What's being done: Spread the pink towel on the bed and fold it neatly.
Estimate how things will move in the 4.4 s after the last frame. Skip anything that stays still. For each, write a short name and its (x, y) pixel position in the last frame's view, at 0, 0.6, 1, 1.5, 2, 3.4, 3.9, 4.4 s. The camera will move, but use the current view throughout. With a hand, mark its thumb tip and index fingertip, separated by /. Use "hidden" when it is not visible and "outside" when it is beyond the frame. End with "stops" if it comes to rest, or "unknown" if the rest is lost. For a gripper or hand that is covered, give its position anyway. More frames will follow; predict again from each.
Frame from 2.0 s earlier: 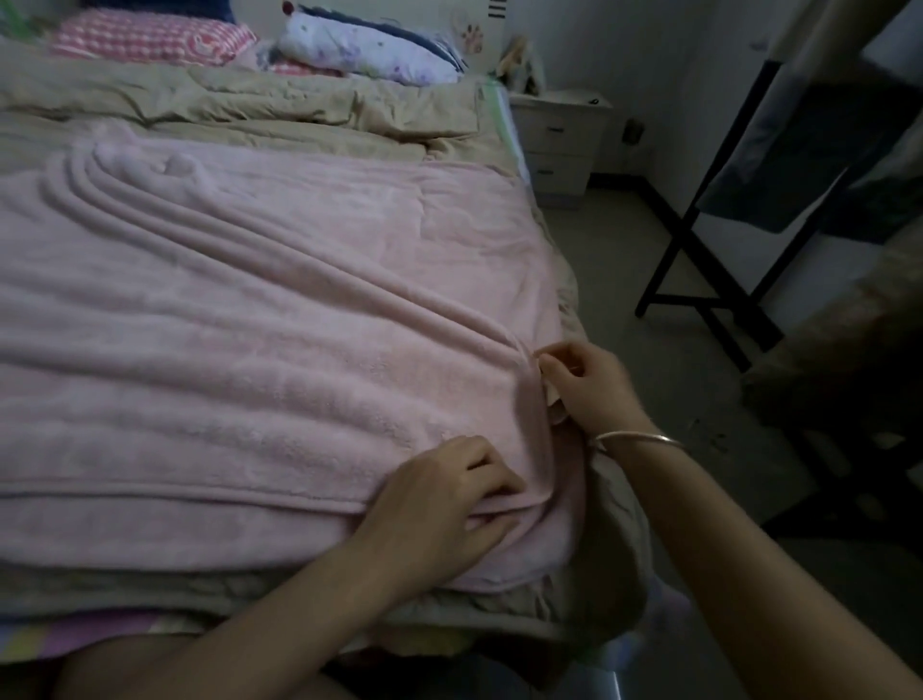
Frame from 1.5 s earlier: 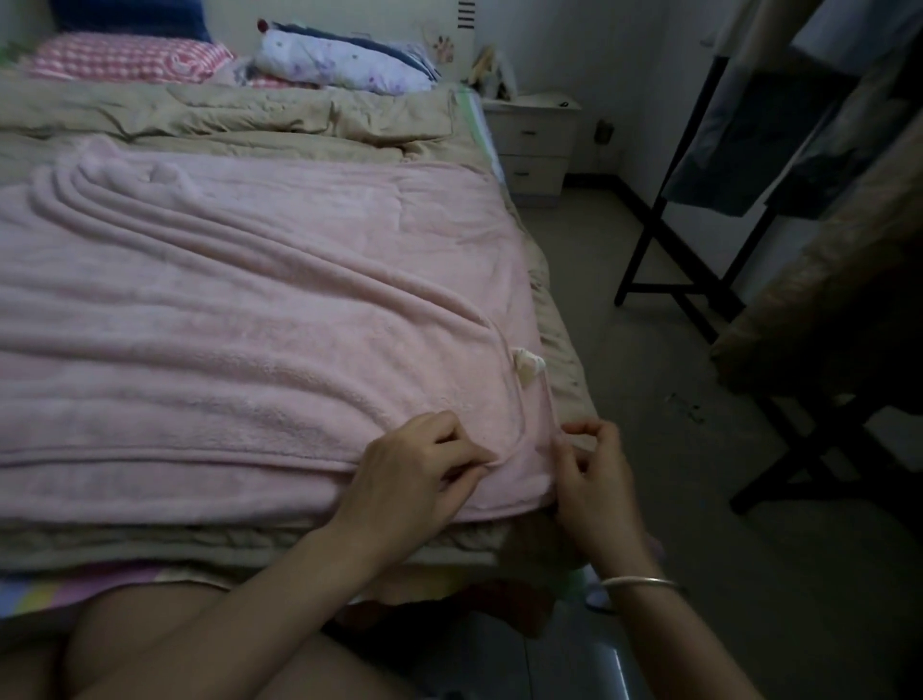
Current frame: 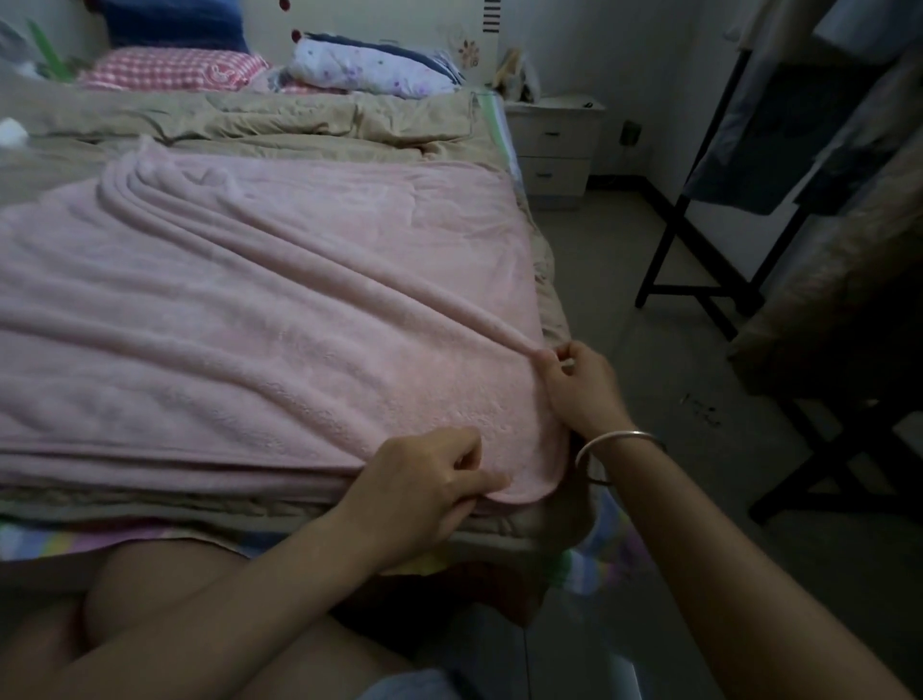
pink fleece towel: (281, 296) (238, 291) (221, 282) (130, 293) (163, 314) (175, 299) (92, 288) (78, 301)
left hand: (483, 489)/(508, 479) (165, 368)/(201, 355) outside outside (25, 482)/(33, 463) outside outside outside
right hand: (538, 345)/(545, 364) (304, 378)/(289, 366) outside/(17, 413) (66, 442)/(101, 435) (139, 499)/(145, 475) outside outside outside

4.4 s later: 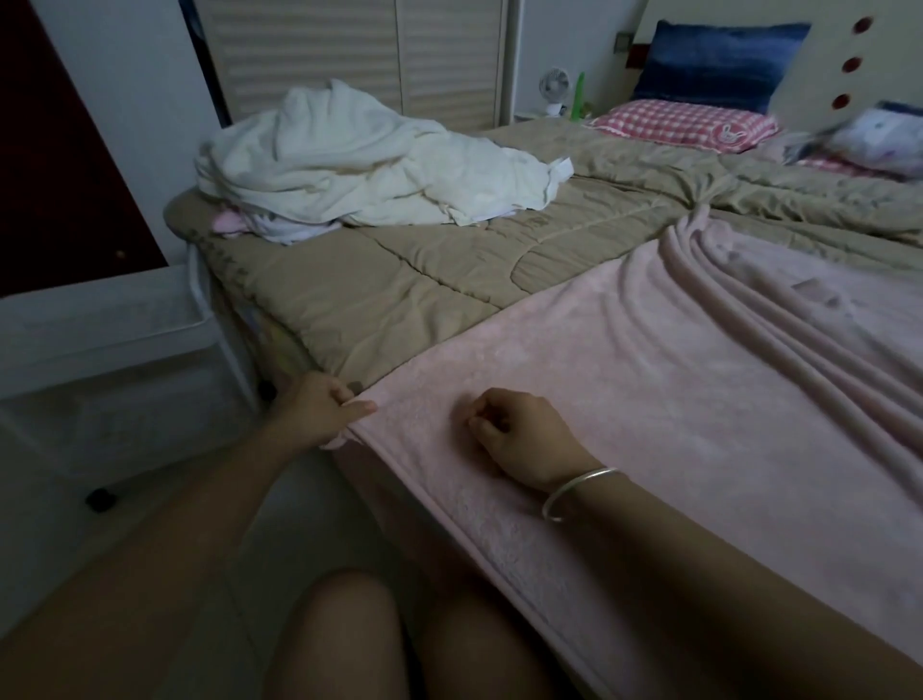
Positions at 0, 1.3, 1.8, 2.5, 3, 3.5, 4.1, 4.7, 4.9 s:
pink fleece towel: (721, 440) (922, 445) outside (918, 440) outside outside outside outside outside
left hand: (372, 402)/(344, 423) outside/(922, 393) outside outside outside outside outside outside outside
right hand: (474, 417)/(466, 425) outside outside outside outside outside outside outside outside

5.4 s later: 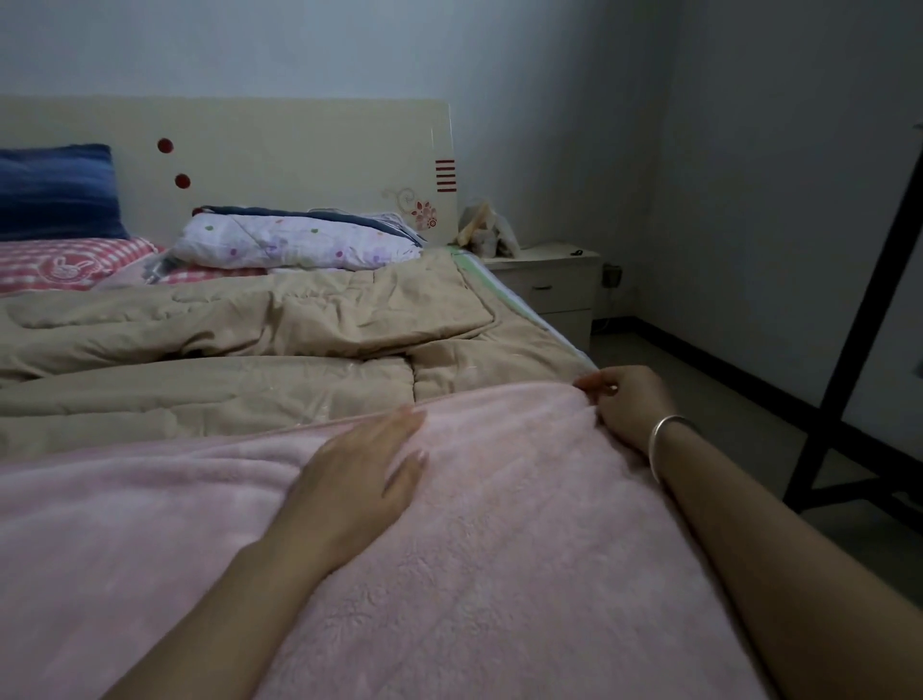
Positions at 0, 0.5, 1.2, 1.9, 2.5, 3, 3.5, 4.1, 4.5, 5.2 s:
pink fleece towel: (389, 563) (372, 598) (94, 678) outside outside outside outside (6, 689) (33, 676) outside
left hand: (430, 444)/(428, 409) (404, 454)/(417, 418) outside outside outside outside outside outside outside outside
right hand: (604, 398)/(573, 386) (412, 480)/(425, 432) (432, 468)/(455, 432) outside/(32, 487) outside/(9, 530) outside outside outside outside outside

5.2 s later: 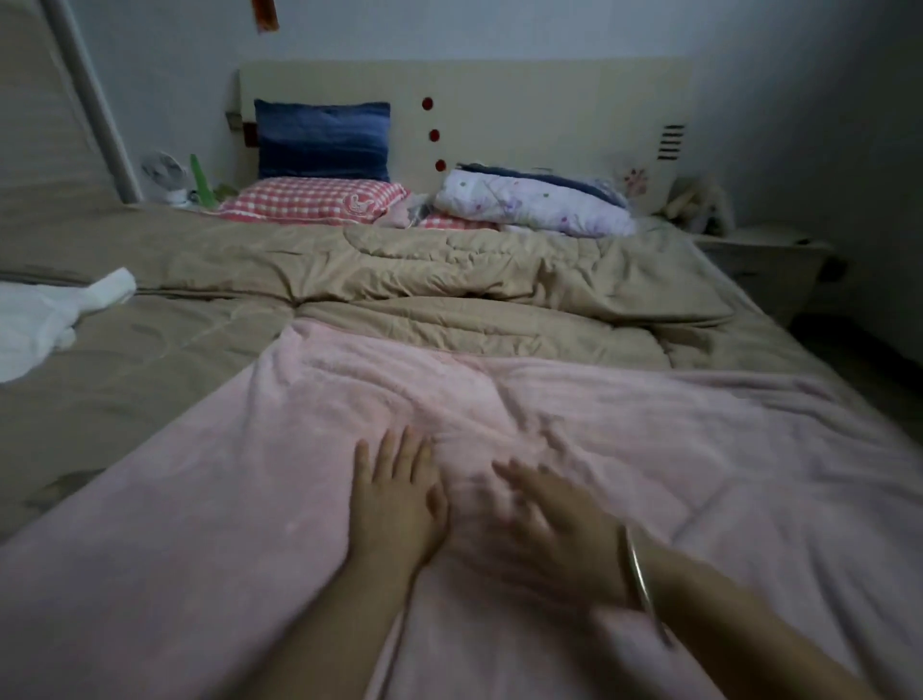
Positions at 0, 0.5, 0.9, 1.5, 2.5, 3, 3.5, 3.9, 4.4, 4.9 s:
pink fleece towel: (469, 520) (492, 575) (456, 601) (444, 622) (436, 554) (436, 533) (420, 546) (418, 542) (434, 561) (469, 559)
left hand: (427, 495)/(415, 464) outside unknown
right hand: (512, 472)/(501, 448) outside outside outside outside outside (918, 471)/outside outside/(920, 431) outside outside

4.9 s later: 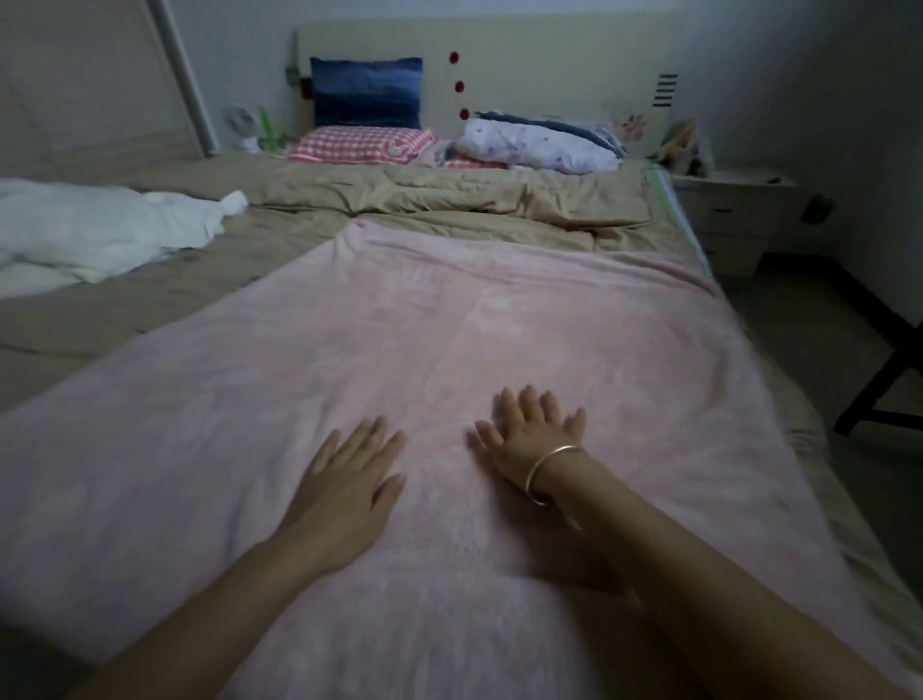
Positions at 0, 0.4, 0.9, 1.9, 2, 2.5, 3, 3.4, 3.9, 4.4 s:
pink fleece towel: (454, 404) (454, 404) (454, 404) (434, 352) (442, 346) (415, 397) (395, 423) (376, 416) (356, 414) (369, 430)
left hand: (404, 473)/(401, 426) (282, 394)/(286, 384) (301, 287)/(307, 284) (303, 303)/(301, 311) (302, 304)/(301, 314) (291, 274)/(255, 272) (236, 311)/(229, 318) (157, 356)/(167, 358) (134, 363)/(134, 360) (428, 362)/(436, 367)
right hand: (482, 421)/(507, 384) (393, 372)/(420, 380) (416, 256)/(430, 256) (441, 239)/(450, 237) (430, 236)/(432, 234) (268, 356)/(290, 363) (337, 361)/(351, 367) (298, 393)/(316, 396) (299, 401)/(315, 406) (488, 360)/(482, 348)

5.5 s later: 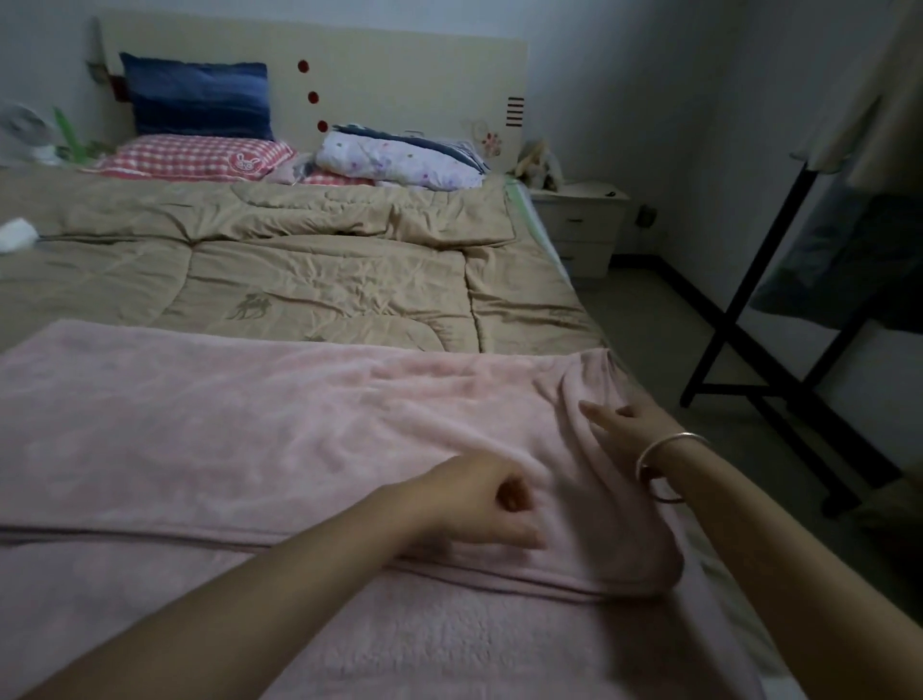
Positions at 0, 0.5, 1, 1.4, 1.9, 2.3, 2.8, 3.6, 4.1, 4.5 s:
pink fleece towel: (332, 498) (361, 511) (355, 525) (316, 556) (211, 613) (106, 611) (140, 604) (213, 434) (252, 431) (228, 429)
left hand: (545, 542)/(533, 505) (560, 518)/(588, 491) (524, 546)/(566, 508) (520, 620)/(546, 557) outside outside outside outside (36, 368)/(1, 360) (2, 389)/outside
right hand: (575, 399)/(602, 414) (631, 352)/(621, 353) (622, 448)/(634, 454) (561, 464)/(575, 415) outside outside outside (276, 307)/(295, 300) (298, 367)/(310, 366) (68, 535)/(113, 464)

